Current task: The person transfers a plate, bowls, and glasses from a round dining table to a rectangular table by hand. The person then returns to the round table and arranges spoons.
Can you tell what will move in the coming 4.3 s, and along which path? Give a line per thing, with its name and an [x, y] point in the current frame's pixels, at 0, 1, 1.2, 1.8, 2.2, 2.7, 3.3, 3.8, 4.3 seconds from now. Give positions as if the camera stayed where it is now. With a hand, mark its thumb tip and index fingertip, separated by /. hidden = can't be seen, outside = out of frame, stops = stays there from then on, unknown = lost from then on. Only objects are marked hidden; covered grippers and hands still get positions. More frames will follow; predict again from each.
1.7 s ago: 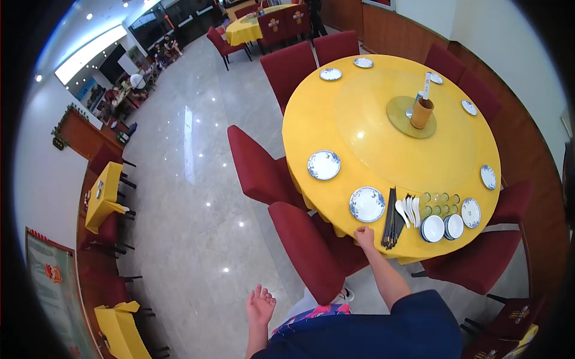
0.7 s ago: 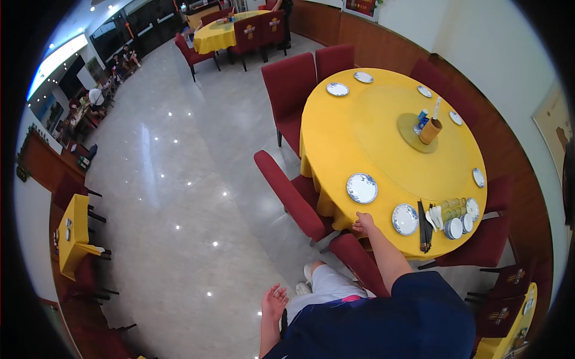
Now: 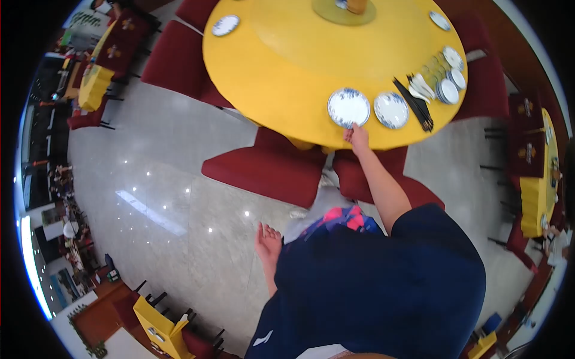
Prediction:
blue-and-white floral plate: [349, 108] [394, 110] stops
blue-and-white floral plate: [226, 25] [226, 25] [226, 25] [226, 25] [226, 25] [224, 25] [219, 24] outside outside
left hand: [257, 230]/[260, 222] [226, 213]/[230, 207] [205, 211]/[207, 205] [151, 196]/[151, 193] [125, 153]/[126, 150] [122, 113]/[124, 109] [122, 60]/[123, 59] [150, 15]/[152, 14] outside
right hand: [353, 123]/[348, 128] [385, 121]/[372, 128] [345, 115]/[335, 123] [206, 125]/[205, 130] [203, 66]/[201, 69] [219, 32]/[220, 37] [216, 31]/[214, 32] [227, 4]/[223, 5] [239, 3]/[237, 6]

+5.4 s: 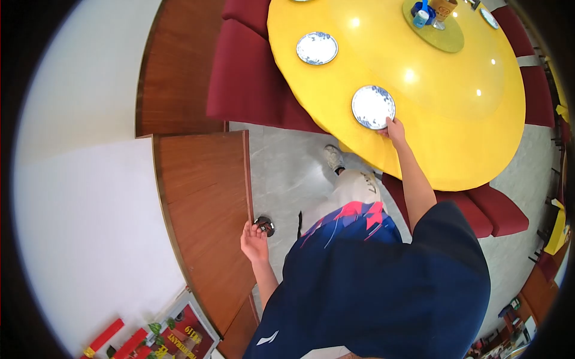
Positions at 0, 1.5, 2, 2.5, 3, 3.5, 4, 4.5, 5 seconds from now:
blue-and-white floral plate: [373, 107] [327, 60] [331, 59] [335, 62] [323, 45] [323, 19] [322, 19] [324, 24] [324, 24]
left hand: [244, 231]/[248, 224] [186, 114]/[196, 112] [265, 35]/[272, 41] [326, 56]/[327, 54] [317, 38]/[323, 38] [320, 17]/[325, 14] [319, 16]/[324, 13] [321, 17]/[329, 15] [323, 18]/[329, 17]
right hand: [387, 116]/[384, 120] [337, 73]/[339, 81] [343, 71]/[344, 79] [344, 71]/[354, 75] [327, 60]/[333, 67] [329, 33]/[336, 38] [328, 35]/[334, 39] [330, 36]/[335, 41] [335, 34]/[336, 44]

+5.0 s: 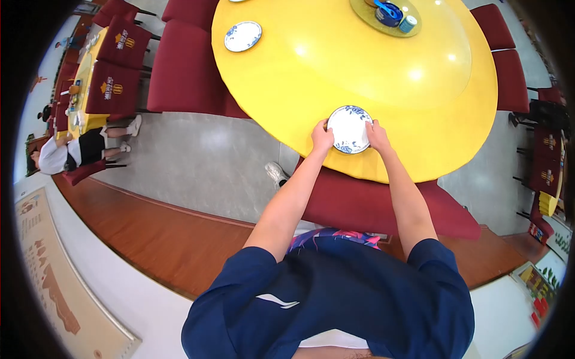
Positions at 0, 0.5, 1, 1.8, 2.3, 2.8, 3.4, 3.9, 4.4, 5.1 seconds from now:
blue-and-white floral plate: [349, 129] [254, 128] [231, 83] [239, 38] [241, 38] [242, 39] [237, 23] outside stops
left hand: [329, 128]/[325, 121] [231, 126]/[231, 118] [212, 82]/[214, 75] [226, 33]/[229, 28] [229, 32]/[235, 27] [227, 41]/[233, 39] [227, 22]/[230, 19] outside outside outside
right hand: [366, 121]/[371, 124] [274, 122]/[282, 124] [246, 76]/[255, 79] [252, 38]/[261, 38] [251, 41]/[261, 41] [248, 42]/[259, 43] [244, 26]/[254, 27] outside stops

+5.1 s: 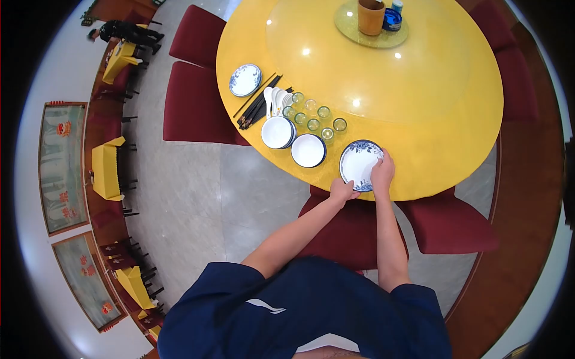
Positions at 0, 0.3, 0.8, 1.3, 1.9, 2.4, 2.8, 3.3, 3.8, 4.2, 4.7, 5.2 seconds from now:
blue-and-white floral plate: [363, 165] [365, 169] [349, 176] [223, 152] [224, 92] [234, 67] [237, 67] [234, 66] [159, 103] [122, 177] [110, 189] [96, 183]
left hand: [353, 181]/[354, 182] [358, 185]/[358, 187] [335, 186]/[338, 186] [225, 163]/[230, 165] [223, 104]/[227, 108] [236, 86]/[239, 91] [235, 83]/[235, 90] [227, 73]/[231, 82] [163, 113]/[173, 114] [129, 183]/[135, 181] [116, 194]/[117, 193] [101, 188]/[102, 187]
right hand: [382, 158]/[384, 149] [383, 157]/[384, 150] [377, 169]/[380, 163] [254, 137]/[258, 131] [251, 82]/[254, 78] [253, 60]/[254, 56] [256, 60]/[259, 57] [249, 58]/[256, 63] [173, 88]/[179, 86] [126, 162]/[131, 159] [114, 177]/[117, 176] [100, 175]/[101, 175]

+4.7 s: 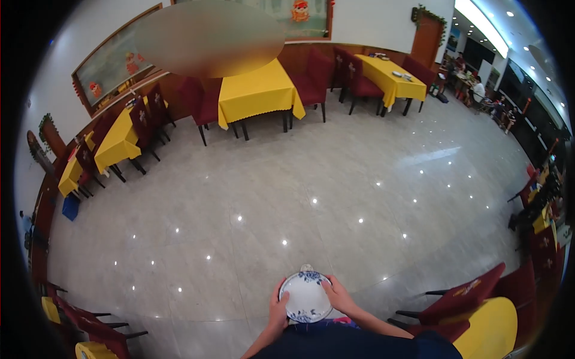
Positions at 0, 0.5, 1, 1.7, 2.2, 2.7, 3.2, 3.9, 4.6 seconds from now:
blue-and-white floral plate: [306, 297] [276, 167] [251, 100] [248, 74] [249, 65] [252, 71] [252, 72] [252, 72] hidden
left hand: [289, 292]/[286, 280] [263, 175]/[261, 170] [245, 108]/[245, 107] [240, 78]/[242, 79] [244, 69]/[245, 71] [248, 75]/[248, 76] [248, 76]/[247, 77] [252, 125]/[251, 128] [298, 155]/[294, 159]
right hand: [323, 281]/[323, 277] [290, 166]/[287, 163] [264, 102]/[265, 100] [256, 77]/[256, 78] [256, 67]/[257, 68] [258, 73]/[259, 72] [258, 73]/[261, 73] [260, 88]/[259, 87] [245, 136]/[248, 137]

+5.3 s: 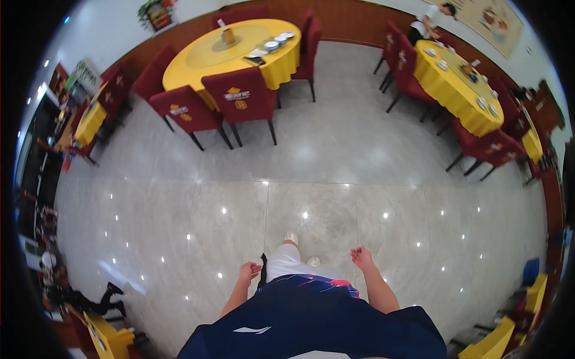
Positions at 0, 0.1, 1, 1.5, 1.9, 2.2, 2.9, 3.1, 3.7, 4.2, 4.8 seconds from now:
stack of white bowls with blue rims: [280, 40] [280, 40] [280, 40] [280, 40] [280, 40] [280, 40] [280, 43] [280, 45] [283, 33] [275, 35] [288, 71]
left hand: [250, 263]/[257, 265] [254, 265]/[259, 266] [279, 99]/[282, 102] [282, 80]/[285, 81] [280, 91]/[283, 92] [272, 76]/[274, 78] [281, 44]/[282, 49] [282, 43]/[283, 48] [277, 30]/[275, 33] [269, 35]/[268, 38] [292, 75]/[284, 77]
right hand: [363, 244]/[357, 250] [359, 219]/[354, 223] [355, 143]/[353, 146] [357, 90]/[356, 92] [315, 45]/[315, 48] [293, 41]/[293, 46] [281, 40]/[281, 43] [281, 42]/[280, 44] [284, 32]/[283, 35] [275, 33]/[269, 35] [284, 66]/[277, 73]

